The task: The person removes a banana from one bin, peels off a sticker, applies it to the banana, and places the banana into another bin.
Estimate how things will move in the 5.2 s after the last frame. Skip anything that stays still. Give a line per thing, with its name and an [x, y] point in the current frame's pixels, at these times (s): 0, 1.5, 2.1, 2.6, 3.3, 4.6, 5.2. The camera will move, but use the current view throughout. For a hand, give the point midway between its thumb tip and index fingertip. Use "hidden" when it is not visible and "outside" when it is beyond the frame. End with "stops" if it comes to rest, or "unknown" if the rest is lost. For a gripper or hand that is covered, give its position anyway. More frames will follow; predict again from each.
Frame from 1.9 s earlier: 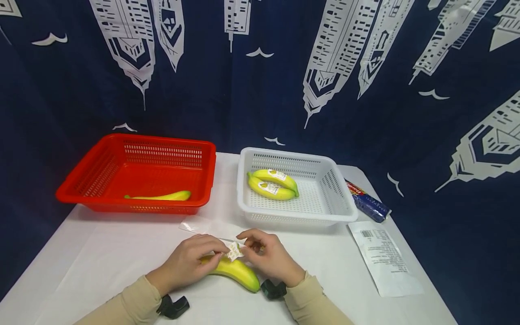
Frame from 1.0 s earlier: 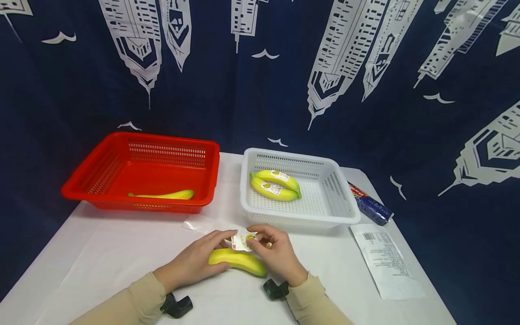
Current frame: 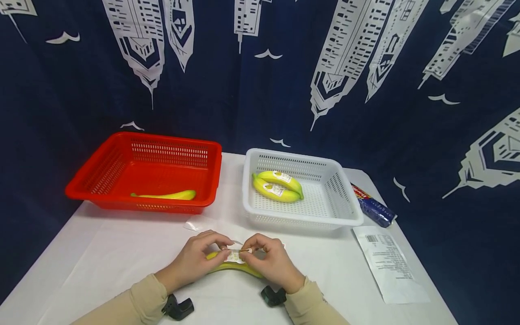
yellow banana: [233, 263] [233, 259] [233, 258] [232, 254] [232, 253] [234, 255] [233, 244]
white sticker with banana picture: [236, 254] [234, 252] [234, 251] [233, 252] [232, 254] [236, 254] [233, 242]

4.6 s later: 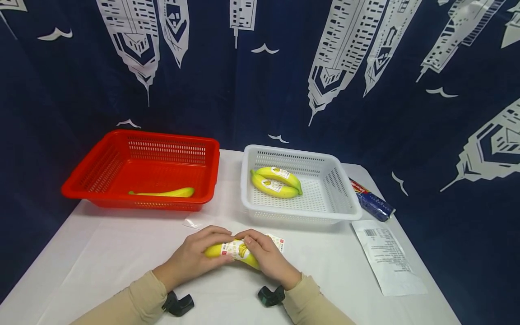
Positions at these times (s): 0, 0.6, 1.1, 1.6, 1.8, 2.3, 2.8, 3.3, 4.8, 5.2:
yellow banana: [233, 251] [232, 240] [236, 242] [255, 247] [264, 241] [287, 181] [280, 198] stops
white sticker with banana picture: [235, 250] [232, 238] [239, 241] [260, 245] [270, 239] [292, 178] [278, 193] [279, 196] stops
left hand: [239, 249] [233, 238] [235, 237] [246, 209] [251, 203] stops
right hand: [244, 239] [245, 240] [253, 244] [274, 248] [286, 242] [305, 187] [294, 195] [296, 201] [282, 177] [255, 211]

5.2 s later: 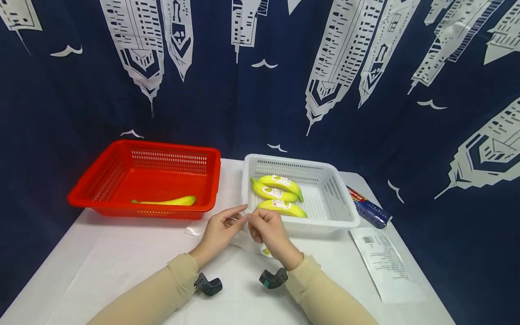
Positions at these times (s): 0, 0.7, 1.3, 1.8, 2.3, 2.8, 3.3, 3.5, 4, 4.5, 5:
yellow banana: [170, 201] [170, 201] [170, 201] [170, 201] [170, 201] [170, 201] [170, 200] [172, 192] [175, 183] [178, 174] [210, 205]
left hand: [252, 213] [222, 215] [161, 202] [161, 203] [177, 176] [184, 188] [180, 201] [182, 193] [185, 185] [190, 175] [217, 208]
right hand: [256, 219] [251, 239] [234, 227] [215, 206] [216, 207] [215, 207] [216, 207] [216, 207] [215, 207] [216, 207] [222, 214]

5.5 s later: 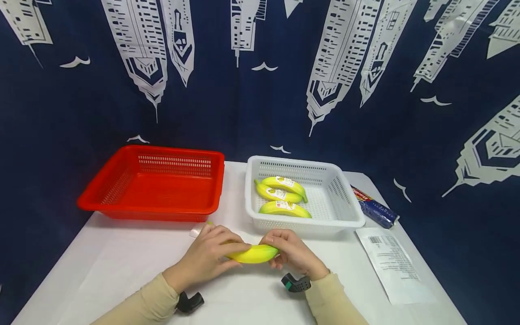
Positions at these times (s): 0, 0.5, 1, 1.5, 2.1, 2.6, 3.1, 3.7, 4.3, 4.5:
yellow banana: [243, 255] [238, 270] stops
white sticker with banana picture: [278, 251] [278, 251] [278, 251] [273, 251] [268, 248] [238, 242] [236, 242] [238, 252] [239, 251] [241, 257]
left hand: [250, 254] [247, 270] [243, 273] [245, 273] [247, 261] [241, 243] stops
right hand: [267, 243] [264, 264] [277, 239] [279, 248] [270, 247] [245, 238] stops

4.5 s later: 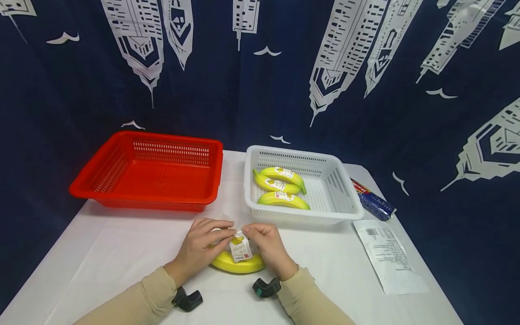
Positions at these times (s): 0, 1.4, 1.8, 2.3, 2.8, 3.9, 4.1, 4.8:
white sticker with banana picture: [240, 247] [238, 245] [239, 245] [239, 246] [242, 242] [250, 236] [245, 243] [236, 251]
left hand: [240, 235] [235, 244] [235, 244] [238, 246] [239, 244] [244, 241] [244, 240] [237, 250]
right hand: [247, 230] [272, 222] [272, 224] [268, 231] [251, 236] [256, 230] [252, 235] [244, 247]

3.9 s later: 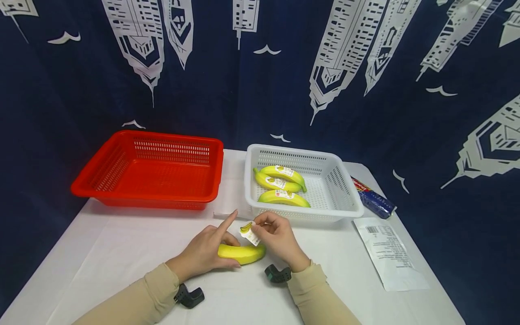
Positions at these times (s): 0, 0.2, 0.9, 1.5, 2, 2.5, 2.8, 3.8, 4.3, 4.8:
white sticker with banana picture: [250, 234] [245, 240] [237, 249] stops
left hand: [244, 239] [245, 238] [238, 247] [232, 250] [231, 252] [233, 254] [233, 255] [233, 255] [235, 253] [234, 246]
right hand: [257, 228] [253, 233] [244, 245] [249, 251] [248, 253] [248, 256] [248, 256] [243, 253] [241, 252] [242, 249]

